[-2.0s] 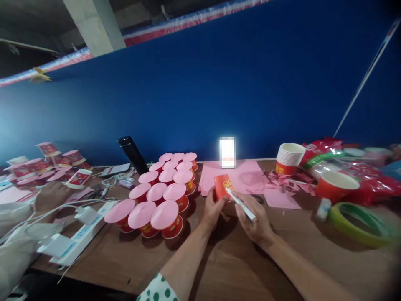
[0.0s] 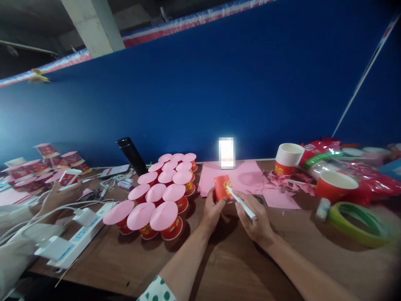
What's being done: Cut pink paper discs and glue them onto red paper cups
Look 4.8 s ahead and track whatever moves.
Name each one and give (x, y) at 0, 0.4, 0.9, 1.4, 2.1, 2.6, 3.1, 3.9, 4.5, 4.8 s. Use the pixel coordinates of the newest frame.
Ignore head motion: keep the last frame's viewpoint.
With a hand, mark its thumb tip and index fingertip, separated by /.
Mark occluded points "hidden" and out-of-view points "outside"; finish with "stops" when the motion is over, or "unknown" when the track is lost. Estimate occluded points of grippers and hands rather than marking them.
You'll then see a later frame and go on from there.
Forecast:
white marker pen: (242, 204) (244, 203) (251, 206) (246, 206) (244, 189) (245, 197) (242, 202) stops
left hand: (226, 197)/(220, 186) (226, 196)/(220, 185) (219, 195)/(218, 185) stops
right hand: (240, 204)/(233, 193) (242, 204)/(235, 195) (244, 200)/(242, 194) (239, 203)/(237, 195) (238, 184)/(237, 180) (239, 195)/(237, 188) (236, 198)/(232, 193) (235, 201)/(231, 193) stops

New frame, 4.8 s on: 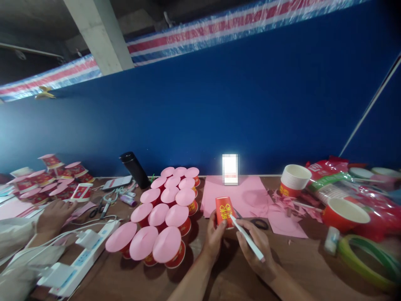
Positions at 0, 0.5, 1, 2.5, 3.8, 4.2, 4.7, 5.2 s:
left hand: (225, 221)/(222, 210) (227, 221)/(223, 208) (230, 223)/(224, 209) stops

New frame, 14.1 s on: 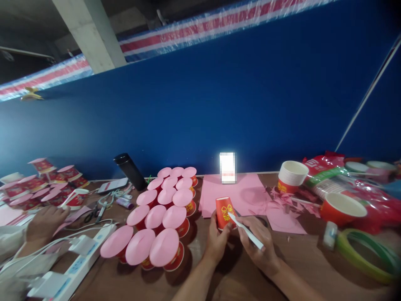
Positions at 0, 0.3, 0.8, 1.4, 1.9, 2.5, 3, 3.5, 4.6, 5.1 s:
right hand: (242, 229)/(237, 223) (242, 230)/(236, 224) (240, 231)/(235, 224) (242, 228)/(237, 223) (246, 227)/(241, 221) (242, 223)/(238, 213) (239, 226)/(234, 216) (241, 224)/(236, 215) stops

